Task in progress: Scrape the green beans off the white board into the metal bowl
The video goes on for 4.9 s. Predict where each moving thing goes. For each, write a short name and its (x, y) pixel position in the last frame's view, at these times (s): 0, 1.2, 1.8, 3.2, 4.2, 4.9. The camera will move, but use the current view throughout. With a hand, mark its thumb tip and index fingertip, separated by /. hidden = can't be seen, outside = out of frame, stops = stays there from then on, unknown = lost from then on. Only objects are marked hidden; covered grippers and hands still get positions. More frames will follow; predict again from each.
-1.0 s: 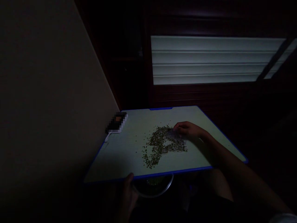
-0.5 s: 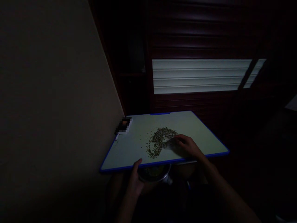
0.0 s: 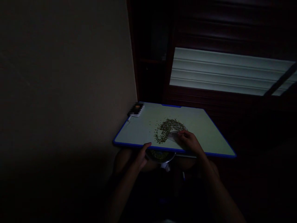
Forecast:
clear plastic scraper: (174, 136) (173, 136) (172, 139) stops
metal bowl: (161, 154) (160, 160) (161, 160) (159, 161) stops
left hand: (150, 143)/(148, 138) (149, 147)/(150, 146) (148, 146)/(149, 144) (146, 147)/(146, 145) (147, 147)/(148, 150) (146, 148)/(148, 151)
right hand: (178, 136)/(177, 132) (178, 136)/(178, 138) (177, 139)/(176, 139) (180, 138)/(177, 137) (176, 142)/(173, 139) (176, 142)/(174, 142)

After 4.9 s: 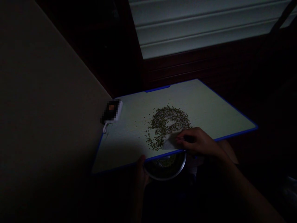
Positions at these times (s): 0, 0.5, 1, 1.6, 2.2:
clear plastic scraper: (171, 141) (173, 138) (172, 135) (175, 132) (171, 134)
right hand: (179, 143)/(177, 142) (181, 140)/(180, 140) (180, 136)/(178, 136) (182, 131)/(180, 129) (180, 134)/(175, 131)

